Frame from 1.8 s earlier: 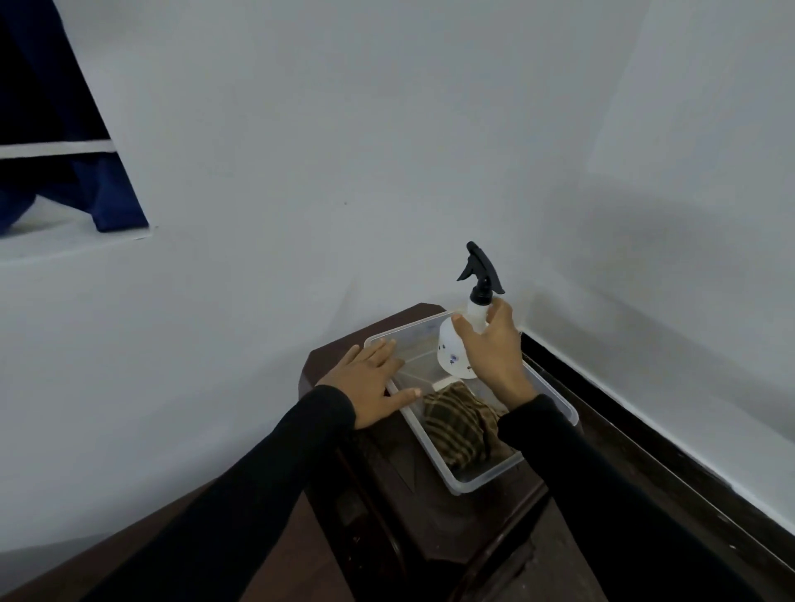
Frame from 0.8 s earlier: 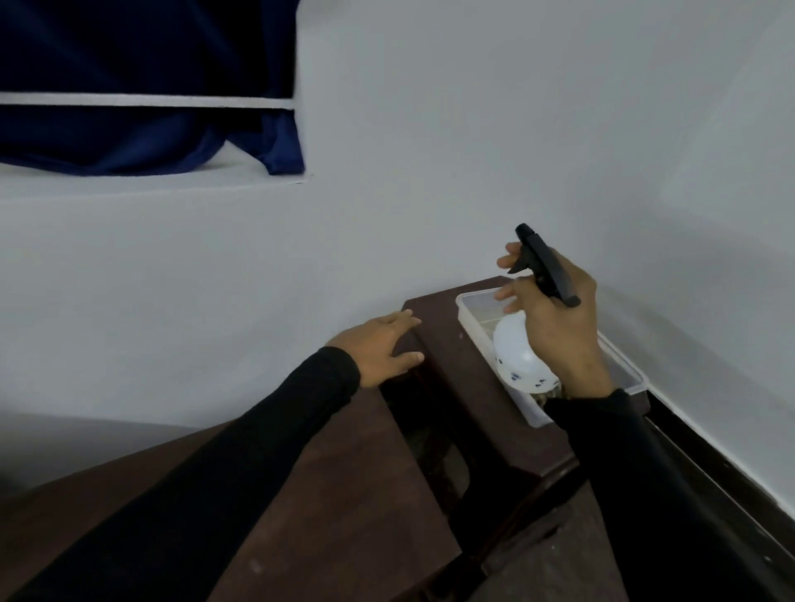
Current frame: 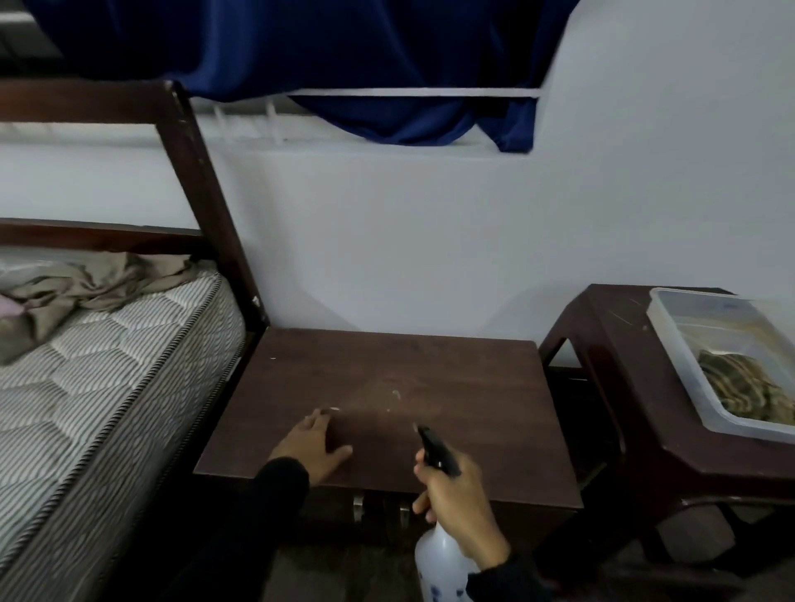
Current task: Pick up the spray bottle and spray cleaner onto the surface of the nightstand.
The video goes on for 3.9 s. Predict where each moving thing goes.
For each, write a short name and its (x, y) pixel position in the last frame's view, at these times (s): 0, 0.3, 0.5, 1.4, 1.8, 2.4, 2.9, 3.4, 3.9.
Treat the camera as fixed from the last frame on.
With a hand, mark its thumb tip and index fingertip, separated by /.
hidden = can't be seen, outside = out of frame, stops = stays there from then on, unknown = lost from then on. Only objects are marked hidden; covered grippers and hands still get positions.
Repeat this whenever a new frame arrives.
white spray bottle with black trigger: (443, 559) (404, 579) (372, 592) (375, 578) (408, 587) outside outside outside (294, 543)
left hand: (351, 444)/(329, 407) (312, 444)/(286, 408) (292, 448)/(265, 410) (343, 451)/(308, 402) (376, 459)/(338, 404) (465, 472)/(438, 400) (387, 476)/(344, 414) (327, 467)/(281, 420) (257, 456)/(235, 418)
right hand: (420, 462)/(416, 459) (389, 459)/(393, 491) (353, 471)/(359, 488) (371, 447)/(376, 493) (423, 469)/(421, 500) (500, 474)/(494, 504) (424, 490)/(441, 544) (352, 486)/(366, 514) (271, 424)/(277, 463)

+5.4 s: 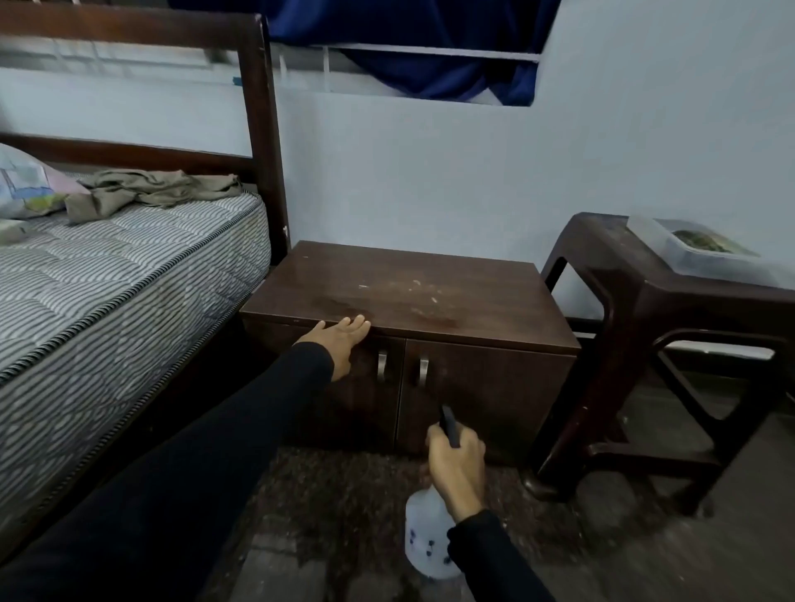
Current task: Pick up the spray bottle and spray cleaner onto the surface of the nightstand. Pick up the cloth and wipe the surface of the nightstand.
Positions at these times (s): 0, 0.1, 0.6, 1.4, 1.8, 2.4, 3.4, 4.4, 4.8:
white spray bottle with black trigger: (430, 524) (428, 525) (419, 528) (359, 502) (379, 502) (496, 382) (729, 229) (742, 242) (742, 242)
brown checked cloth: (708, 242) (708, 242) (708, 242) (708, 242) (708, 242) (708, 242) (708, 256) (543, 250) (515, 281)
left hand: (333, 359)/(370, 318) (332, 359)/(370, 318) (328, 352)/(363, 316) (289, 385)/(305, 338) (303, 387)/(311, 339) (481, 294)/(484, 266) (713, 230)/(668, 237) (531, 206)/(515, 210) (425, 261)/(420, 258)
right hand: (435, 426)/(430, 445) (436, 421)/(431, 443) (413, 428)/(415, 455) (347, 402)/(348, 432) (380, 411)/(377, 431) (509, 272)/(504, 295) (764, 143)/(755, 164) (556, 231)/(566, 229) (500, 273)/(507, 267)

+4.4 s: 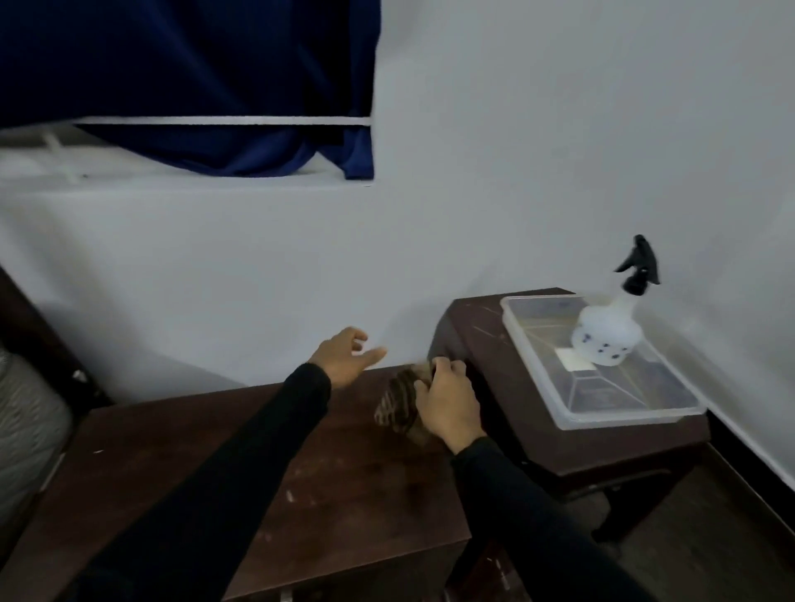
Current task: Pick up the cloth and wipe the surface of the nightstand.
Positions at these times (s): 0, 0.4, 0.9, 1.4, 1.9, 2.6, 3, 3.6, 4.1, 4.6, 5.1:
brown checked cloth: (404, 400) (380, 423) (369, 396) (377, 413) (359, 347) (403, 391) (394, 396) (213, 447) (148, 424) (121, 469) (341, 419)
left hand: (378, 355)/(363, 345) (258, 442)/(256, 423) (283, 408)/(278, 385) (368, 392)/(370, 385) (346, 342)/(359, 324) (309, 398)/(308, 377) (229, 407)/(231, 388) (60, 491)/(69, 462) outside outside (132, 460)/(144, 430)
right hand: (415, 375)/(428, 358) (362, 424)/(373, 396) (360, 402)/(379, 370) (385, 380)/(376, 382) (376, 324)/(369, 333) (359, 396)/(367, 380) (337, 399)/(353, 376) (180, 458)/(195, 426) (78, 444)/(107, 409) (43, 520)/(83, 473) (307, 421)/(330, 399)

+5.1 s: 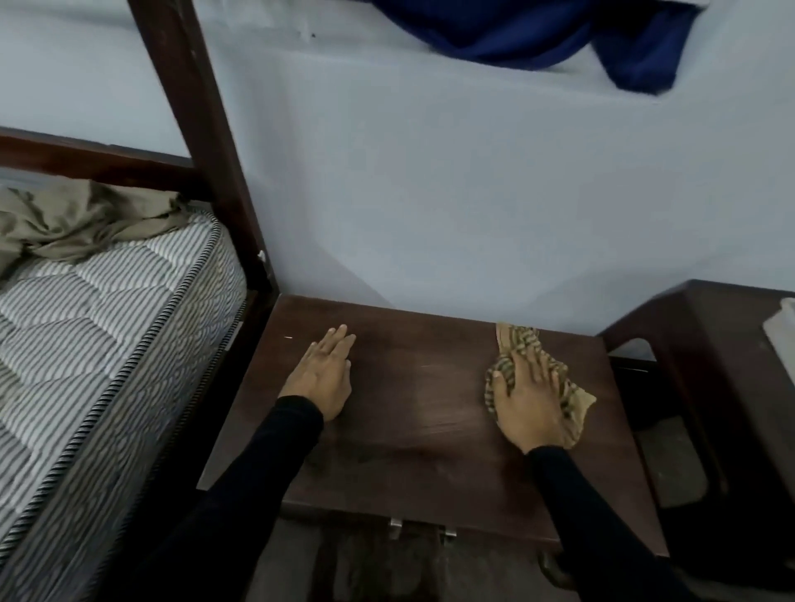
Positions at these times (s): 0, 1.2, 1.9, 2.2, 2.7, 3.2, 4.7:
brown checked cloth: (540, 382) (500, 373) (351, 376) (308, 341) (294, 425) (380, 406) (570, 424)
left hand: (343, 357)/(350, 329) (392, 359)/(397, 330) (246, 409)/(229, 375) (195, 412)/(193, 373) (206, 451)/(194, 414) (266, 423)/(263, 383) (512, 380)/(512, 344)
right hand: (502, 372)/(520, 353) (451, 380)/(469, 344) (312, 380)/(324, 340) (247, 362)/(272, 323) (245, 464)/(259, 409) (345, 432)/(362, 384) (552, 389)/(568, 368)

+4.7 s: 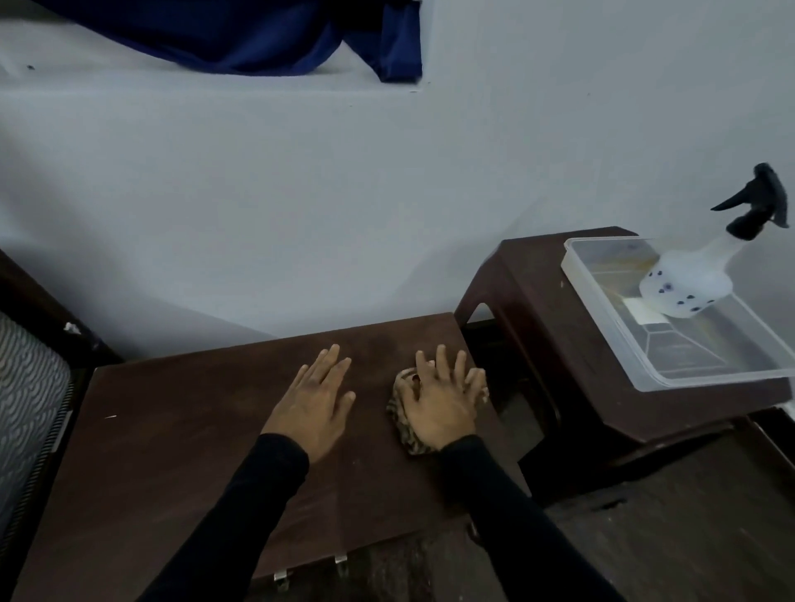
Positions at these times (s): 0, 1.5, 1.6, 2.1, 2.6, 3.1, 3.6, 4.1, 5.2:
brown checked cloth: (429, 406) (451, 342) (423, 352) (281, 421) (158, 383) (293, 347) (431, 375) (417, 330) (419, 393)
left hand: (352, 386)/(348, 350) (290, 411)/(290, 373) (279, 415)/(279, 377) (154, 455)/(153, 417) (3, 553)/outside (107, 464)/(96, 425) (238, 408)/(237, 371) (305, 422)/(309, 386) (201, 469)/(205, 427)
right hand: (403, 379)/(419, 352) (435, 348)/(453, 333) (374, 389)/(386, 366) (266, 454)/(263, 427) (89, 434)/(114, 396) (271, 356)/(288, 330) (403, 412)/(417, 374) (400, 332)/(410, 309) (387, 408)/(395, 370)

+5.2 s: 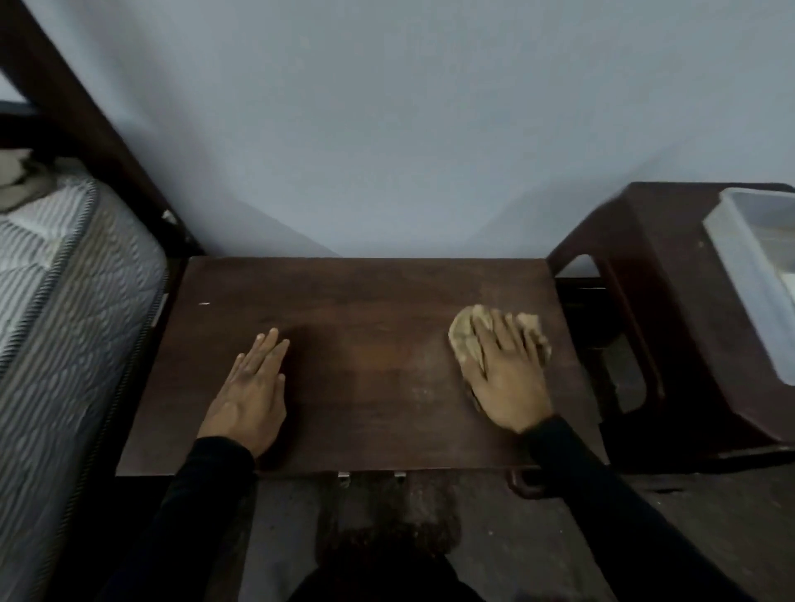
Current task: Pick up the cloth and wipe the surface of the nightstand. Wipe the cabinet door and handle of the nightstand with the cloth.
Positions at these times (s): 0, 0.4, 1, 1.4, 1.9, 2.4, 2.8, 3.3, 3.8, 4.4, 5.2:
brown checked cloth: (494, 338) (423, 349) (351, 285) (174, 433) (261, 288) (520, 320) (533, 338) (330, 424) (527, 511) (413, 479) (385, 471)
left hand: (274, 371)/(279, 333) (183, 407)/(182, 368) (130, 443)/(117, 405) (57, 458)/(39, 413) (137, 408)/(120, 368) (327, 327)/(327, 288) (334, 348)/(339, 309) (192, 497)/(180, 448) (296, 592)/(296, 536) (340, 535)/(338, 484) (297, 528)/(310, 478)
right hand: (458, 347)/(470, 311) (405, 357)/(409, 317) (297, 301)/(315, 273) (160, 496)/(138, 454) (238, 301)/(245, 268) (494, 327)/(516, 299) (500, 345)/(535, 323) (311, 450)/(308, 415) (498, 523)/(534, 484) (412, 473)/(425, 451) (382, 483)/(381, 460)

